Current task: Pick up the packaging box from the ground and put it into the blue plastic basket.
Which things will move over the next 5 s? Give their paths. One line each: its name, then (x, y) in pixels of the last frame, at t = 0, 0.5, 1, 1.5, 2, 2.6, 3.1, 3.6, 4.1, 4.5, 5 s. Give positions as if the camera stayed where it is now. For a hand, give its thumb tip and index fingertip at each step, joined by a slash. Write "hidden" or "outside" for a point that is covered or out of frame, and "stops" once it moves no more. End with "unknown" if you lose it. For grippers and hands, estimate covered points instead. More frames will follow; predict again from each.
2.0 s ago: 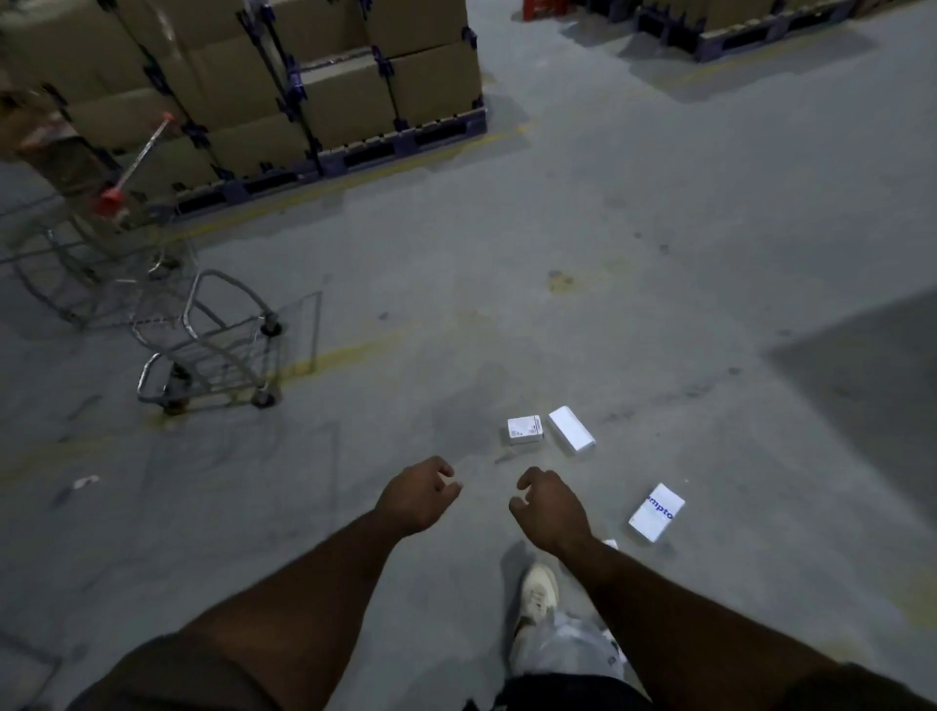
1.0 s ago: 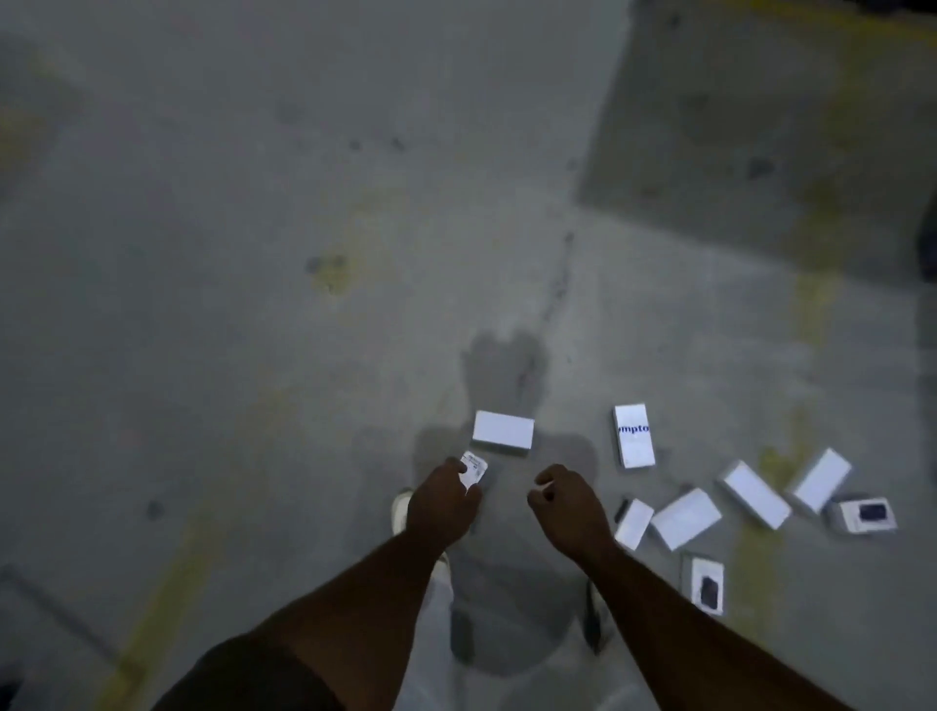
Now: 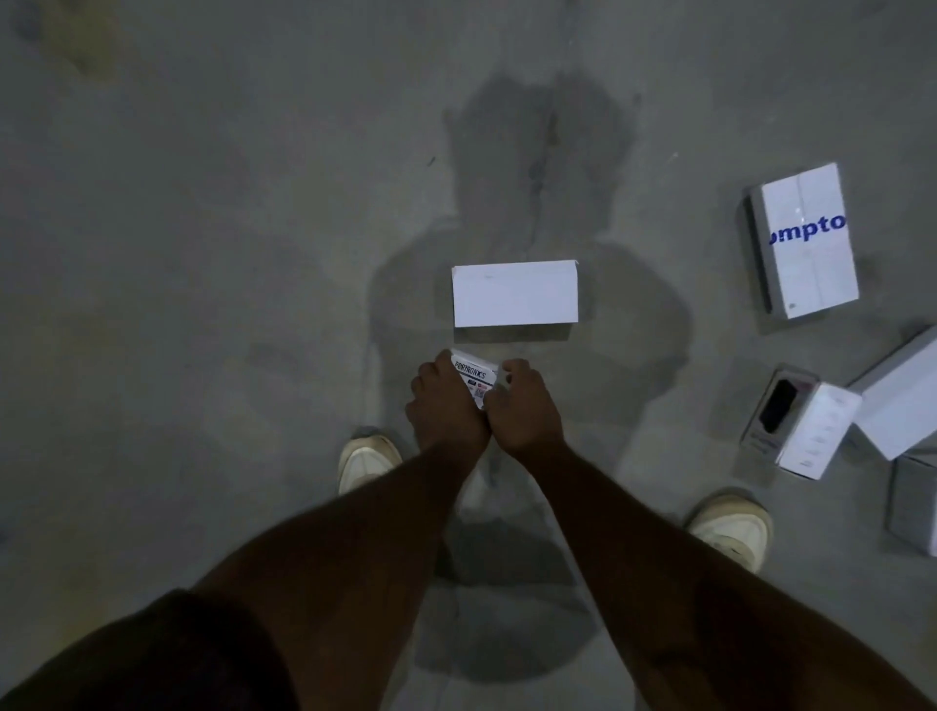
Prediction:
Halley 20K power bank box: (474, 377) (510, 379) (666, 415) (770, 436) (721, 414) (781, 400) hidden hidden hidden hidden hidden
Halley 20K power bank box: (802, 424) (802, 424) (802, 424) (802, 424) (815, 418) (928, 436) hidden hidden hidden hidden hidden
left hand: (490, 395)/(449, 358) (543, 387)/(499, 366) (750, 416)/(720, 430) (888, 434)/(797, 408) (808, 397)/(726, 378) (897, 369)/(805, 371) unknown
right hand: (491, 390)/(503, 370) (535, 376)/(549, 371) (753, 427)/(723, 419) (904, 476)/(914, 456) (808, 430)/(839, 435) outside unknown

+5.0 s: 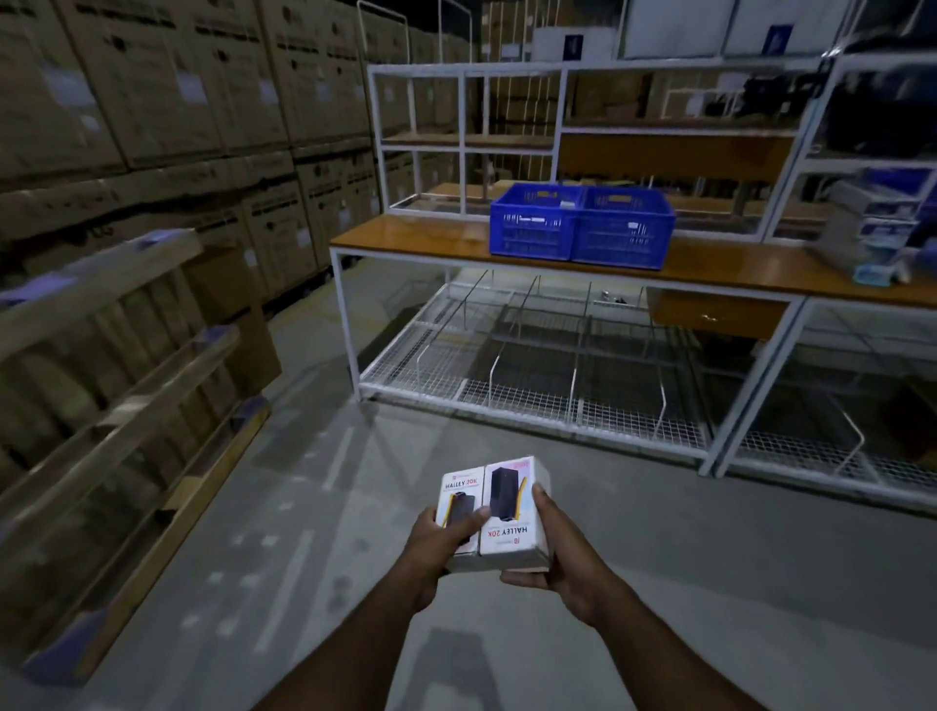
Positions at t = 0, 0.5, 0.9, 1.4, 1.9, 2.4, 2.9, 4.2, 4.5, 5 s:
Halley 20K power bank box: (461, 512) (494, 349) (517, 283) (513, 227) (521, 172) (527, 201) (528, 194) hidden hidden hidden
Halley 20K power bank box: (514, 510) (530, 357) (545, 285) (537, 229) (551, 180) (550, 200) (546, 196) hidden hidden hidden
left hand: (492, 513)/(481, 510) (515, 344)/(507, 355) (533, 287)/(521, 285) (527, 234)/(511, 235) (527, 187)/(513, 173) (532, 195)/(515, 196) (519, 183)/(517, 197) (417, 331)/(419, 340) (414, 410)/(417, 419) (421, 556)/(426, 566)
right hand: (531, 491)/(509, 501) (547, 333)/(530, 345) (557, 266)/(547, 275) (543, 213)/(538, 226) (542, 182)/(557, 177) (548, 197)/(562, 189) (540, 183)/(552, 197) (434, 331)/(424, 329) (420, 383)/(403, 381) (396, 509)/(369, 516)

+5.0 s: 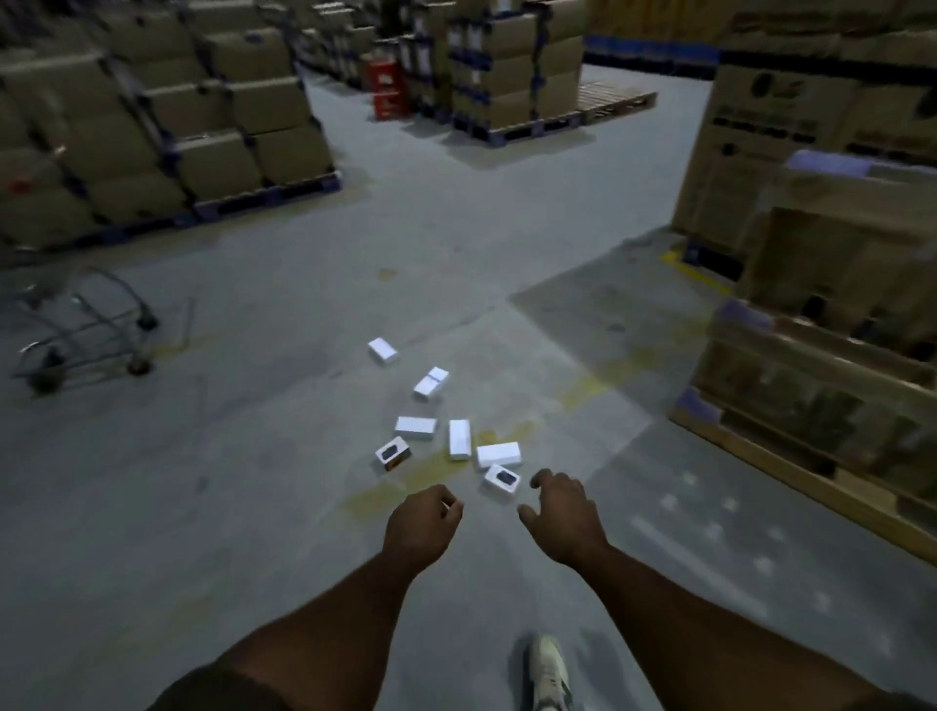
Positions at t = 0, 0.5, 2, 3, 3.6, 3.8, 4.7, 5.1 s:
Halley 20K power bank box: (392, 453) (392, 453) (392, 453) (393, 448) (422, 449) (445, 450) (465, 462) (490, 427)
Halley 20K power bank box: (502, 479) (502, 479) (502, 479) (502, 479) (502, 479) (502, 479) (493, 477) (510, 444)
left hand: (460, 500)/(457, 507) (400, 421)/(398, 427) (382, 362)/(374, 358) (376, 442)/(377, 435) (415, 451)/(415, 437) (436, 452)/(435, 440) (470, 456)/(464, 456) (493, 423)/(493, 428)
right hand: (521, 500)/(535, 478) (457, 412)/(464, 401) (392, 357)/(403, 362) (391, 434)/(411, 443) (423, 432)/(435, 449) (444, 433)/(457, 449) (483, 478)/(504, 478) (510, 429)/(512, 450)

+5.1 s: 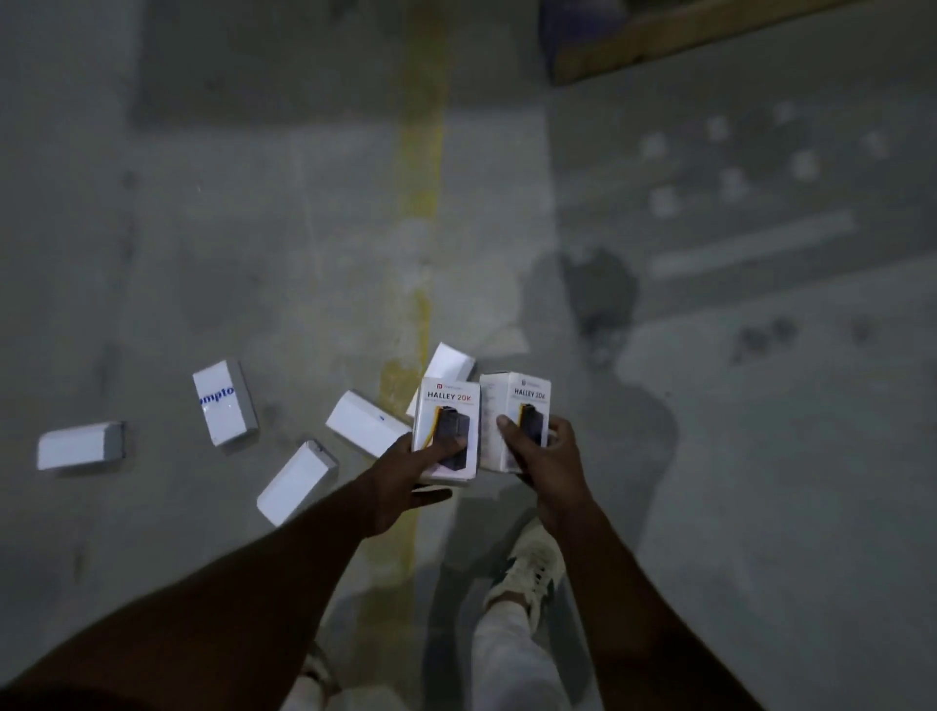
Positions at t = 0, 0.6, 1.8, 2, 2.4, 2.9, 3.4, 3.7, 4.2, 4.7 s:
Halley 20K power bank box: (517, 421) outside hidden hidden hidden hidden hidden hidden hidden hidden

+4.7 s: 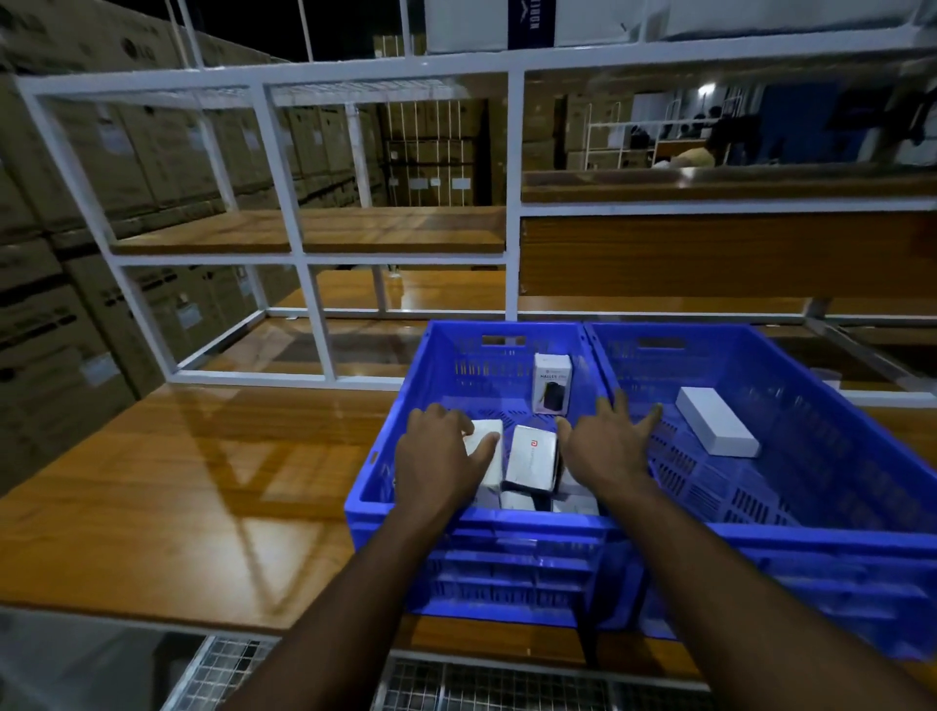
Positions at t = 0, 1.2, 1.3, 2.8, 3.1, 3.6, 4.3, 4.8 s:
left hand: (495, 430)/(468, 427) (290, 608)/(273, 608) outside unknown
right hand: (561, 419)/(583, 436) (311, 615)/(314, 598) outside/(255, 694) unknown

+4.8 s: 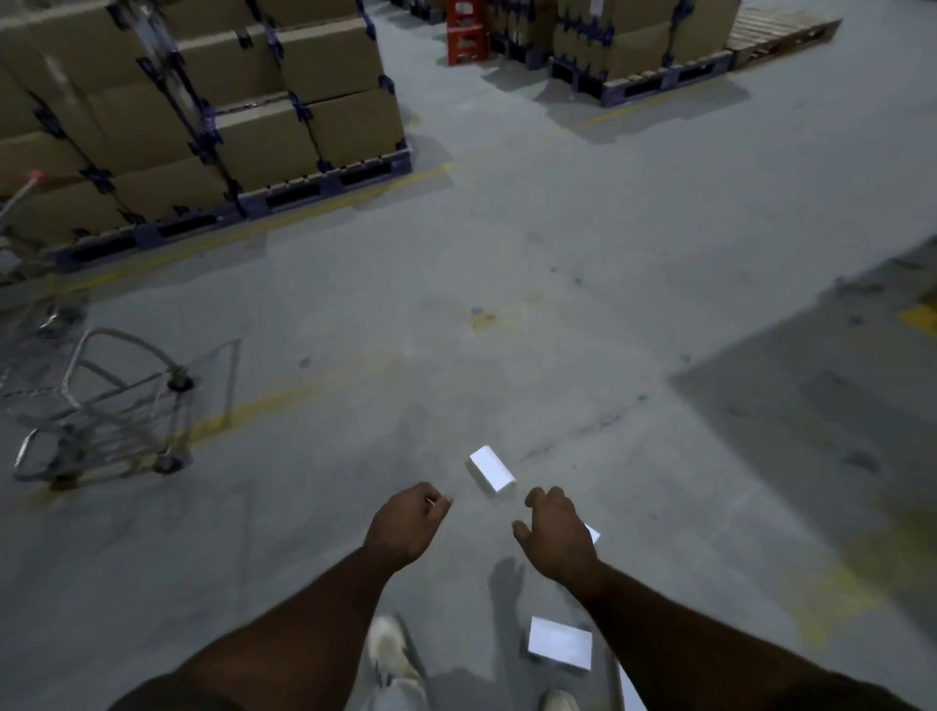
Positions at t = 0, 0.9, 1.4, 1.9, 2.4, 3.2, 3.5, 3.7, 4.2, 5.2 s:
white box with blue lettering: (591, 534) (591, 534) (591, 534) (577, 536) (551, 513) (480, 465) (480, 457) (489, 453) (539, 489) (576, 582)
plain white box: (492, 469) (492, 469) (492, 469) (492, 469) (492, 469) (498, 467) (500, 463) (522, 470) (545, 500) (570, 603)
left hand: (450, 494)/(441, 506) (496, 399)/(496, 395) (558, 460)/(556, 450) (545, 507)/(543, 500) (542, 495)/(537, 491) (488, 459)/(480, 457) (486, 451)/(477, 448) (497, 449)/(488, 445) (554, 486)/(542, 490) (569, 610)/(572, 574)
right hand: (514, 517)/(529, 497) (525, 430)/(540, 434) (574, 485)/(585, 492) (556, 523)/(586, 537) (535, 498)/(568, 507) (488, 475)/(505, 465) (488, 472)/(514, 468) (506, 470)/(530, 485) (537, 488)/(543, 507) (561, 630)/(568, 661)

